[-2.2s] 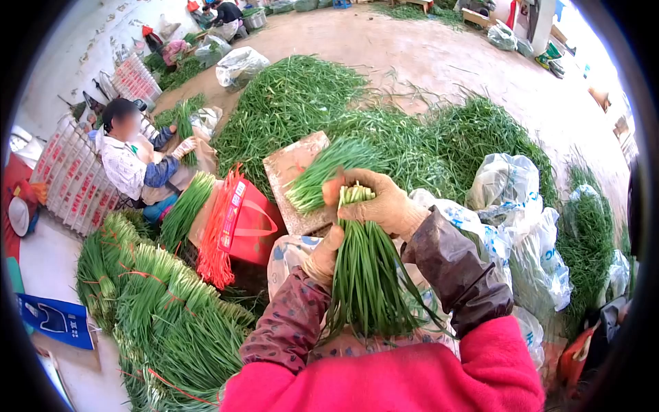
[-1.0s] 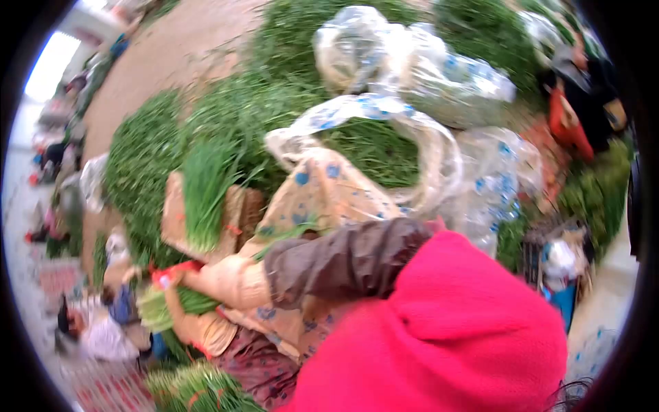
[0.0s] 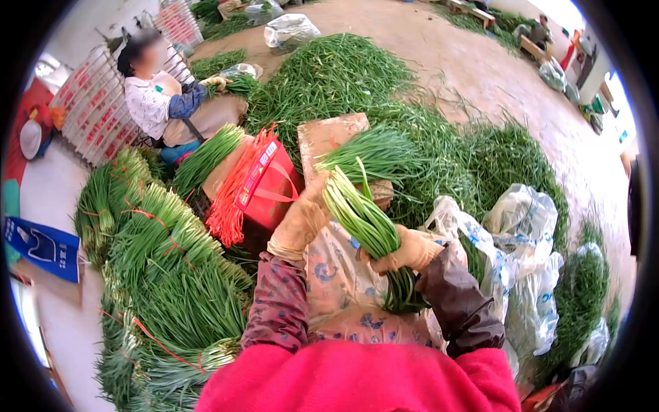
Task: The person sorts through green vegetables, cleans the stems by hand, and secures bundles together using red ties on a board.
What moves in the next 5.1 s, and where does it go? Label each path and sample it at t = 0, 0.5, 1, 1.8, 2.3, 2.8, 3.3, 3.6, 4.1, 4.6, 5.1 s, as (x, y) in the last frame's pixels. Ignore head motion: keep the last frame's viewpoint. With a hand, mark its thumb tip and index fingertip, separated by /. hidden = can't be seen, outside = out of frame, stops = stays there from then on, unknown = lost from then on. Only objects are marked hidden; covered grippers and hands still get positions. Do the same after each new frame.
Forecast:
bunch of trimmed green chives: (371, 227) (352, 252) (326, 227) (353, 124) (351, 159) (357, 163) (355, 167) (353, 164) (360, 165) (357, 160) (354, 161)
red tie: (357, 200) (357, 200) (357, 200) (357, 200) (357, 200) (357, 200) (357, 188) (361, 204) (355, 191) (349, 183) (350, 183)
left hand: (309, 209)/(328, 168) (339, 237)/(352, 194) (297, 201)/(299, 173) (350, 188)/(341, 172) (368, 172)/(362, 151) (353, 190)/(343, 151) (346, 170)/(344, 153) (349, 175)/(342, 164) (345, 168)/(346, 152) (341, 161)/(344, 148) (346, 188)/(355, 184)
right hand: (376, 272)/(358, 242) (375, 282)/(329, 269) (328, 270)/(341, 198) (374, 124)/(357, 110) (355, 155)/(341, 150) (353, 157)/(344, 153) (334, 130)/(331, 126) (338, 143)/(336, 143) (341, 145)/(339, 145) (349, 141)/(349, 138) (350, 140)/(348, 138)

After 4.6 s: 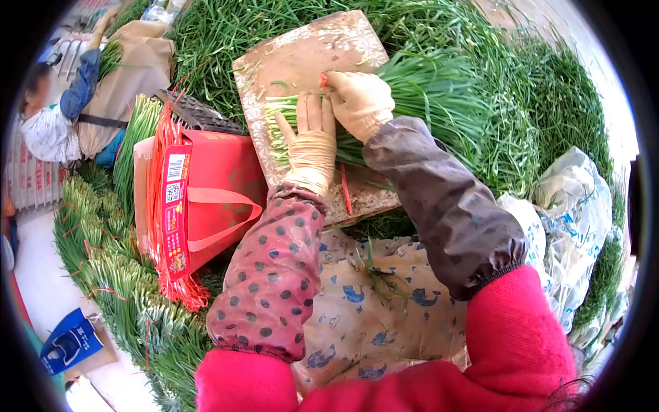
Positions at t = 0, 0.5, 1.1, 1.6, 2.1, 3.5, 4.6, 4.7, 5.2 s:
bunch of trimmed green chives: (355, 118) (349, 131) (349, 131) (349, 131) (349, 131) (349, 131) (358, 128) stops
red tie: (343, 180) (356, 186) (351, 197) (356, 196) (358, 201) (348, 198) (339, 101) stops
left hand: (323, 128)/(325, 98) (338, 199)/(356, 188) (338, 189)/(349, 182) (353, 187)/(344, 183) (333, 194)/(340, 188) (325, 195)/(334, 189) (331, 113)/(310, 85) (332, 111)/(315, 88) (331, 112)/(319, 94)

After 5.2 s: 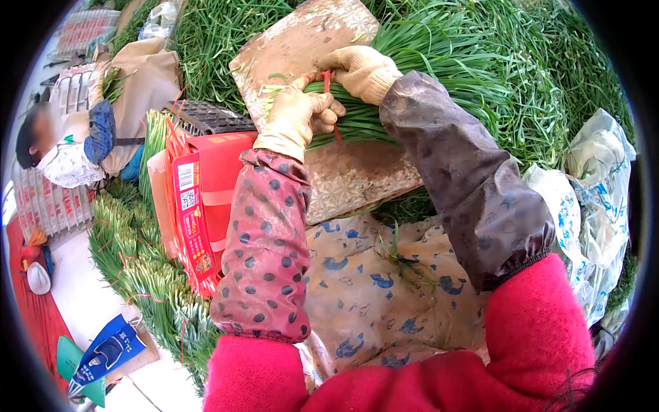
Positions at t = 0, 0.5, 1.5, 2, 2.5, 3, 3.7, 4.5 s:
bunch of trimmed green chives: (360, 111) (363, 110) (385, 73) (379, 95) (410, 80) (377, 105) (343, 124) (298, 82)
red tie: (327, 87) (324, 87) (332, 120) (318, 101) (330, 103) (342, 105) (340, 112) (304, 128)
left hand: (330, 96)/(317, 79) (331, 97)/(311, 74) (333, 105)/(305, 55) (329, 114)/(320, 95) (336, 118)/(329, 104) (339, 119)/(335, 113) (338, 118)/(324, 111) (310, 129)/(304, 120)
right hand: (332, 72)/(319, 64) (330, 77)/(317, 68) (314, 80)/(314, 75) (305, 79)/(308, 73) (305, 102)/(305, 80) (529, 95)/(544, 86) (422, 119)/(388, 56) (330, 34)/(296, 26)

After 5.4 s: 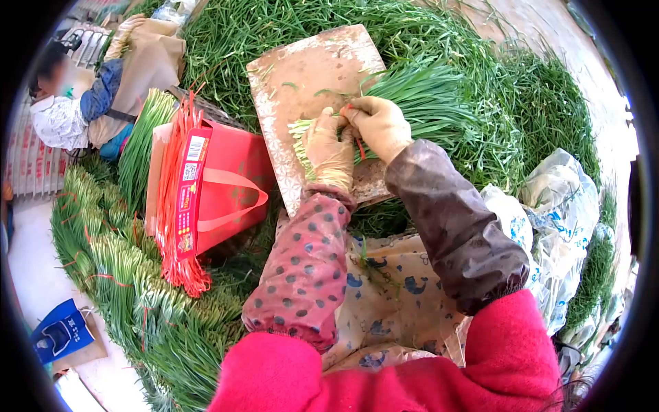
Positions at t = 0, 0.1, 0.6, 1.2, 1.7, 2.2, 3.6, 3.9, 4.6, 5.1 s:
bunch of trimmed green chives: (381, 118) (382, 117) (374, 119) (401, 128) (377, 136) (361, 137) (294, 344) outside outside hidden
red tie: (352, 124) (355, 113) (357, 139) (367, 172) (359, 156) (364, 163) (260, 411) outside outside hidden
left hand: (350, 128)/(341, 120) (364, 143)/(333, 109) (346, 146)/(333, 115) (353, 159)/(343, 113) (395, 213)/(398, 188) (434, 247)/(437, 226) (290, 344)/(283, 276) outside/(323, 385) outside unknown
right hand: (346, 111)/(347, 103) (353, 105)/(352, 105) (369, 172)/(367, 169) (365, 203)/(363, 197) (390, 147)/(387, 136) (307, 121)/(306, 120) (376, 394)/(392, 380) outside unknown

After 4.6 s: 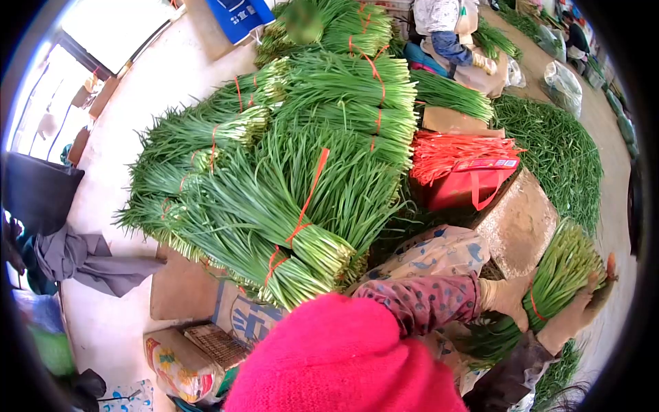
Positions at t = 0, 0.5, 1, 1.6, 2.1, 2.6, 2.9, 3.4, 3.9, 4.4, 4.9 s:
bunch of trimmed green chives: (541, 299) (588, 226) (310, 129) hidden hidden hidden hidden hidden hidden hidden hidden
red tie: (534, 304) (593, 238) (314, 140) hidden hidden hidden hidden hidden hidden hidden hidden
clear plastic bag with blue print: (490, 377) (490, 377) (490, 377) (490, 377) (490, 377) (475, 378) (492, 379) (486, 370) stops
left hand: (526, 332)/(558, 271) (591, 257)/(614, 196) (317, 154)/(348, 116) (294, 209)/(325, 175) (462, 251)/(494, 240) (497, 361)/(494, 365) (497, 372)/(502, 374) (510, 352)/(515, 347) (506, 370)/(499, 367) (482, 357)/(483, 348) (485, 358)/(486, 349)

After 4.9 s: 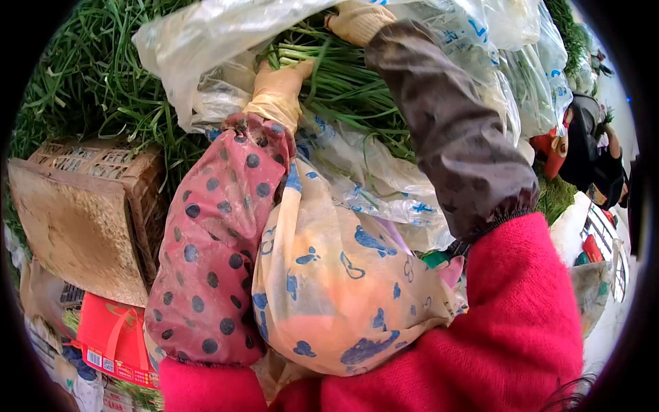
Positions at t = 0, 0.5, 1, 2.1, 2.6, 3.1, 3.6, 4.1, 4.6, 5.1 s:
bunch of untrimmed green chives: (335, 74) (322, 73) (334, 75) (442, 76) (621, 237) hidden outside outside hidden hidden
left hand: (314, 60)/(289, 50) (314, 64)/(296, 50) (287, 46)/(311, 42) (203, 71)/(246, 76) (97, 286)/(113, 235) outside outside outside unknown
right hand: (323, 23)/(328, 19) (308, 53)/(318, 29) (325, 103)/(319, 47) (428, 66)/(437, 48) unknown

